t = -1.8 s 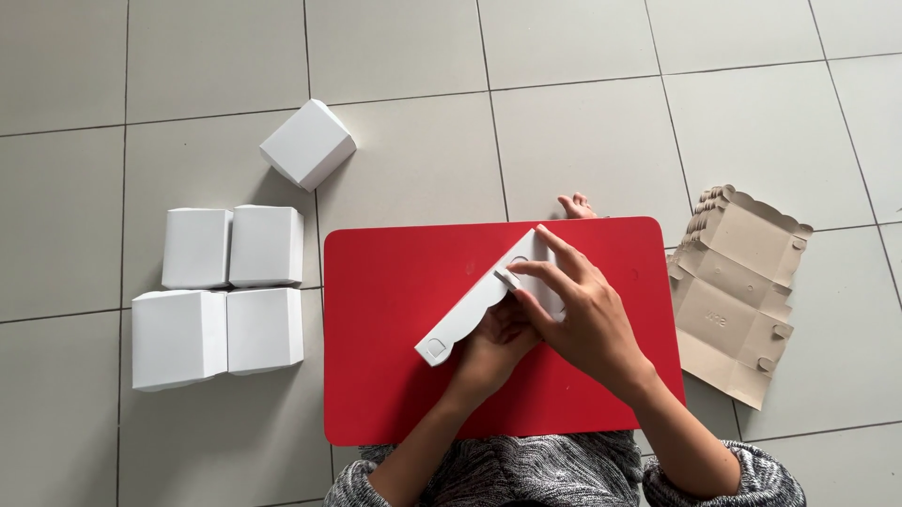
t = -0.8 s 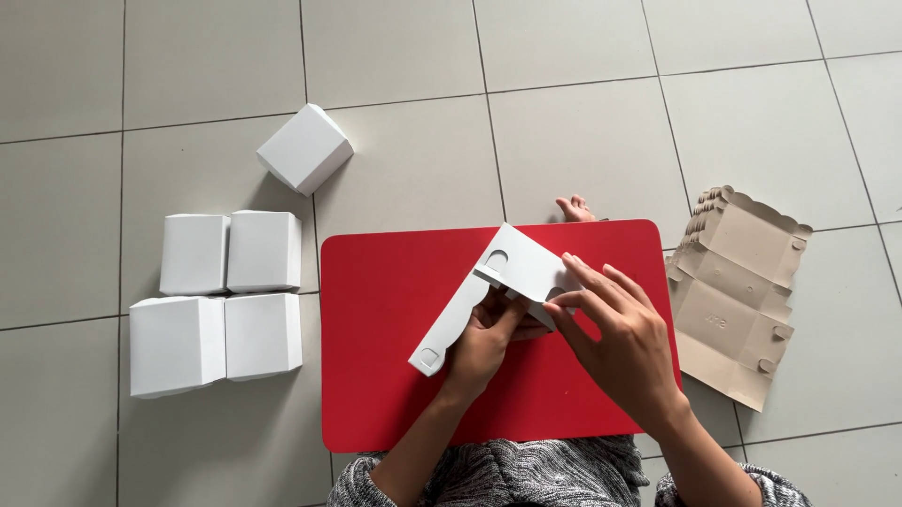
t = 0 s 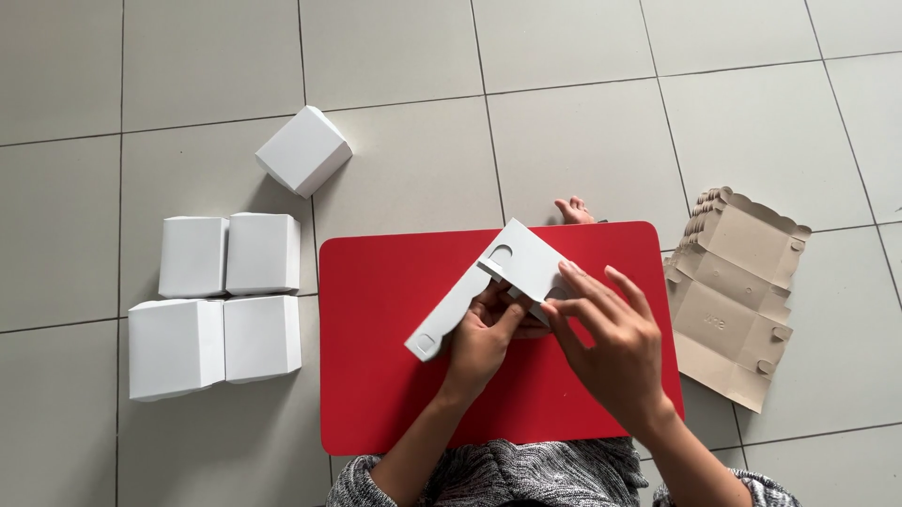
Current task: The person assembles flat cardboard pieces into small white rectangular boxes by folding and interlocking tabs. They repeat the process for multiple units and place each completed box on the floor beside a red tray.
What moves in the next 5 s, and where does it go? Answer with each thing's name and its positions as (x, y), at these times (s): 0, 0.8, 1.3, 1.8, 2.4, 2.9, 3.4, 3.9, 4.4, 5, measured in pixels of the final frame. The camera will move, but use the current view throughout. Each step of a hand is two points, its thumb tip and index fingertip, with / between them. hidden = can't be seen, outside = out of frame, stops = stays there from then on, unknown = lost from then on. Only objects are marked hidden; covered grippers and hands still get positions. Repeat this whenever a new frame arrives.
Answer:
white cardboard box: (505, 277) (521, 274) (518, 341) (507, 322) (523, 316) (517, 292) (256, 369) (384, 278) (440, 269) (495, 266)
left hand: (541, 294)/(527, 275) (488, 331)/(495, 283) (446, 314)/(460, 288) (471, 293)/(482, 252) (489, 303)/(466, 245) (521, 342)/(484, 268) (431, 361)/(361, 341) (433, 315)/(389, 289) (459, 311)/(415, 282) (467, 313)/(399, 302)
right hand: (546, 307)/(553, 310) (562, 298)/(571, 265) (578, 267)/(583, 256) (526, 398)/(504, 330) (514, 390)/(524, 299) (549, 310)/(578, 270) (470, 293)/(478, 260) (476, 259)/(484, 227) (501, 263)/(505, 237) (502, 257)/(514, 219)

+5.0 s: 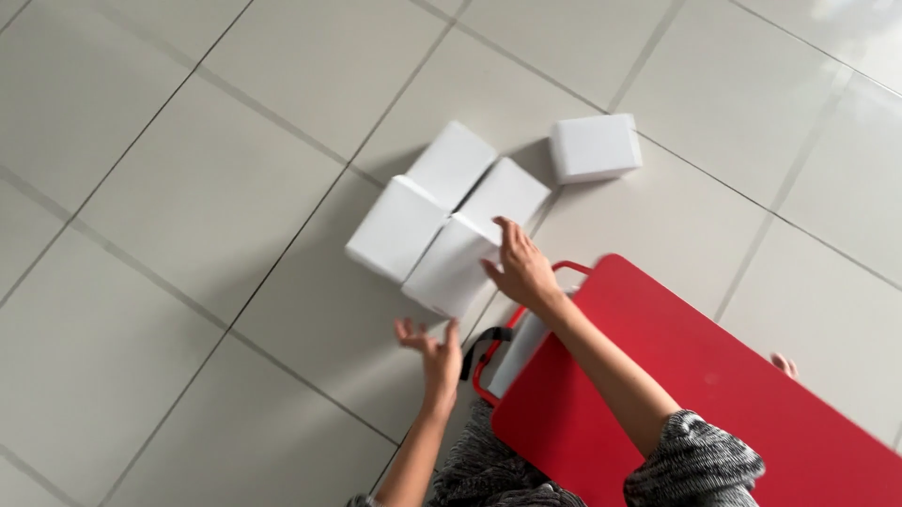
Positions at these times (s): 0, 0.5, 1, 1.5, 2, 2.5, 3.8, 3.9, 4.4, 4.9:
foldable cardboard box blank, brown and white: (714, 274) (714, 274) (714, 274) (710, 268) (724, 264) (723, 261) (671, 228) (595, 265) (476, 284) (472, 289)
left hand: (459, 319)/(392, 317) (558, 330)/(548, 285) (642, 296)/(655, 279) (620, 343)/(626, 321) (636, 332)/(635, 328) (662, 327)/(681, 307) (504, 173)/(566, 171) (461, 212)/(508, 201) (484, 347)/(468, 301) (451, 345)/(429, 306)
right hand: (488, 260)/(495, 222) (566, 292)/(578, 262) (657, 292)/(689, 262) (657, 360)/(657, 308) (681, 354)/(677, 321) (696, 325)/(688, 318) (681, 340)/(672, 334) (610, 359)/(596, 358) (492, 344)/(488, 327) (522, 323)/(535, 278)

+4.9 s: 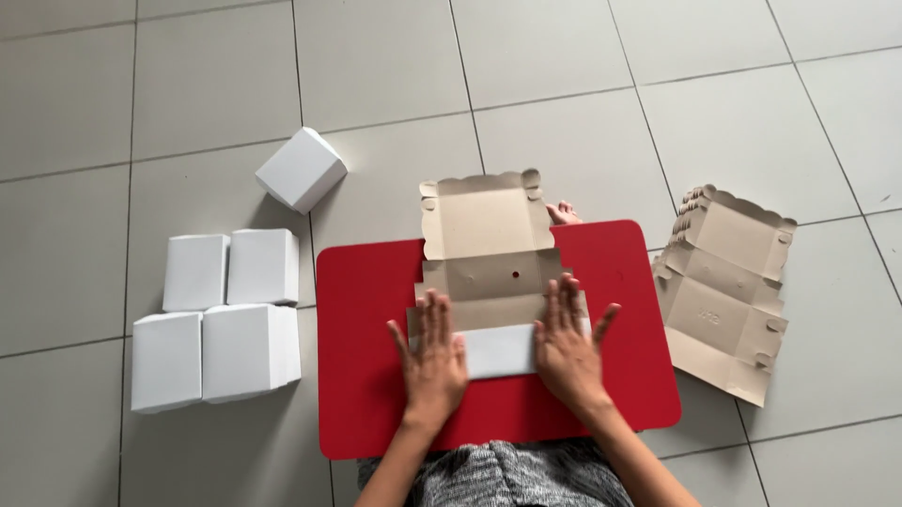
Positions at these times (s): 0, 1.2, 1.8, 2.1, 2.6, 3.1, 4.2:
foldable cardboard box blank, brown and white: (490, 282) (490, 282) (491, 321) (491, 323) (497, 339) (494, 322) (479, 322)
left hand: (464, 340)/(446, 298) (468, 370)/(424, 320) (456, 439)/(444, 384) (454, 442)/(439, 409) (445, 440)/(433, 409) (436, 330)/(411, 303) (461, 334)/(443, 289)
right hand: (535, 324)/(550, 282) (527, 372)/(556, 308) (567, 427)/(563, 367) (571, 430)/(573, 377) (594, 415)/(581, 386) (559, 326)/(577, 292) (519, 332)/(508, 295)

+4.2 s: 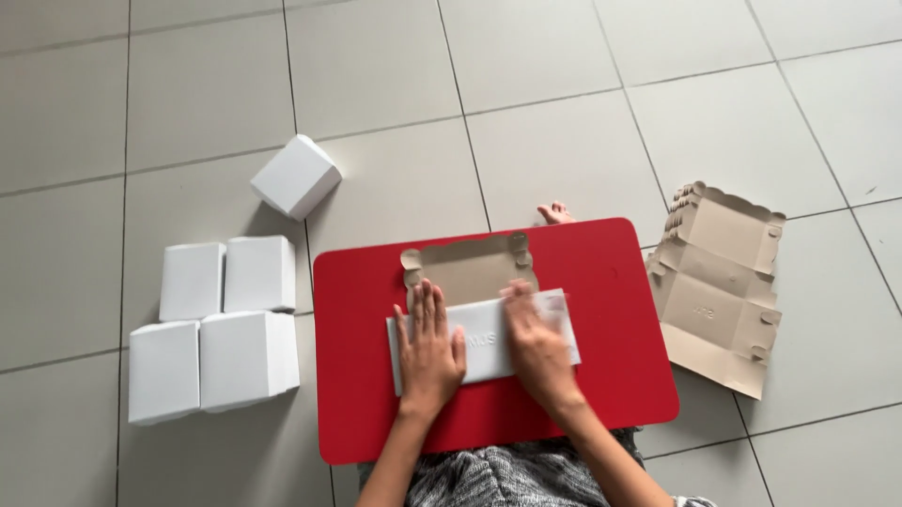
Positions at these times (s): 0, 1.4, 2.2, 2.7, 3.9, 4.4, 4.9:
left hand: (459, 330)/(440, 286) (465, 337)/(463, 300) (461, 295)/(440, 257) (456, 292)/(447, 259) (475, 305)/(468, 265) (482, 306)/(467, 272) (432, 318)/(405, 280)
right hand: (517, 326)/(504, 290) (449, 282)/(477, 217) (486, 286)/(490, 253) (488, 288)/(486, 258) (480, 298)/(473, 266) (482, 307)/(474, 271) (537, 299)/(540, 258)

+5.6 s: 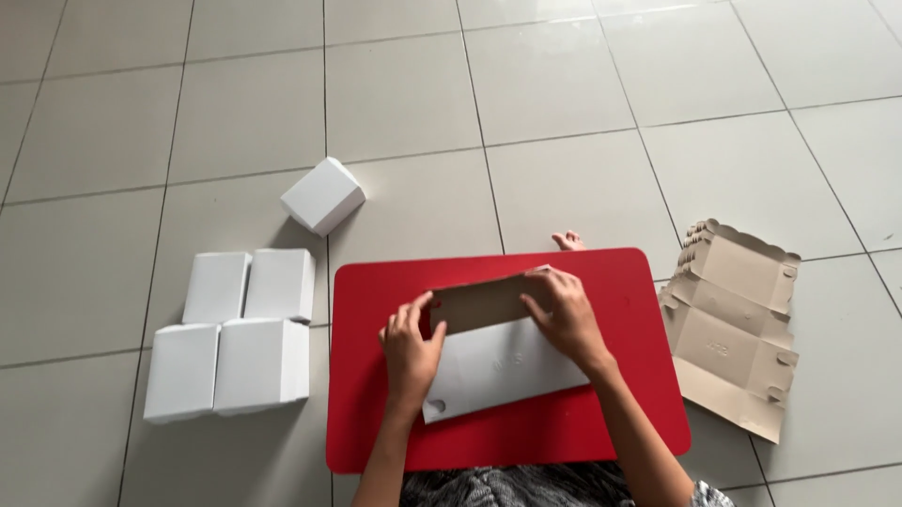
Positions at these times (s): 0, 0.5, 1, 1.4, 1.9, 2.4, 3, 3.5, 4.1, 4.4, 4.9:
foldable cardboard box blank, brown and white: (499, 349) (491, 329) (490, 330) (496, 335) (481, 339) (461, 342) (455, 343) (479, 336) (480, 341) (474, 330) (469, 333)
left hand: (441, 325)/(431, 295) (427, 294)/(393, 271) (392, 289)/(377, 277) (471, 318)/(492, 321) (530, 334)/(519, 331) (529, 346)/(525, 337) (533, 366)/(535, 347) (491, 386)/(487, 394) (459, 397)/(458, 350) (510, 383)/(494, 363) (496, 389)/(500, 375)
right hand: (522, 301)/(527, 276) (553, 279)/(570, 253) (631, 289)/(640, 279) (586, 298)/(594, 304) (565, 314)/(568, 315) (546, 340)/(548, 345) (535, 350)/(548, 349) (601, 289)/(606, 239) (543, 345)/(546, 346) (536, 377)/(546, 377) (535, 379)/(543, 387)

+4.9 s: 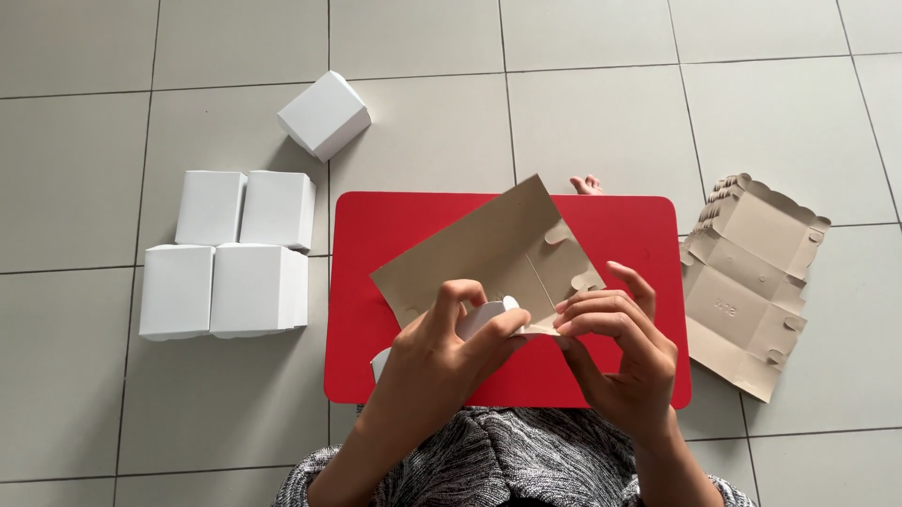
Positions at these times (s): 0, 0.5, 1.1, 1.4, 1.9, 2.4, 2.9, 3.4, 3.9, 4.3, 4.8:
foldable cardboard box blank, brown and white: (486, 275) (489, 277) (482, 276) (482, 277) (467, 251) (467, 242) (466, 231) (454, 258) (444, 248) (442, 254) (447, 257)
left hand: (510, 334)/(517, 322) (528, 355)/(533, 320) (524, 344)/(558, 321) (530, 359)/(572, 351) (463, 439)/(457, 319) (513, 315)/(507, 273) (480, 294)/(491, 269) (488, 300)/(503, 279) (480, 308)/(480, 308) (488, 309)/(483, 302) (494, 315)/(495, 308)
right hand: (556, 328)/(564, 338) (553, 321)/(560, 328) (552, 320)/(554, 324) (555, 346)/(552, 312) (463, 378)/(462, 348) (589, 207)/(610, 177) (576, 183)/(579, 154) (495, 325)/(513, 277) (519, 335)/(537, 324) (534, 317)/(533, 316) (515, 317)/(517, 321)

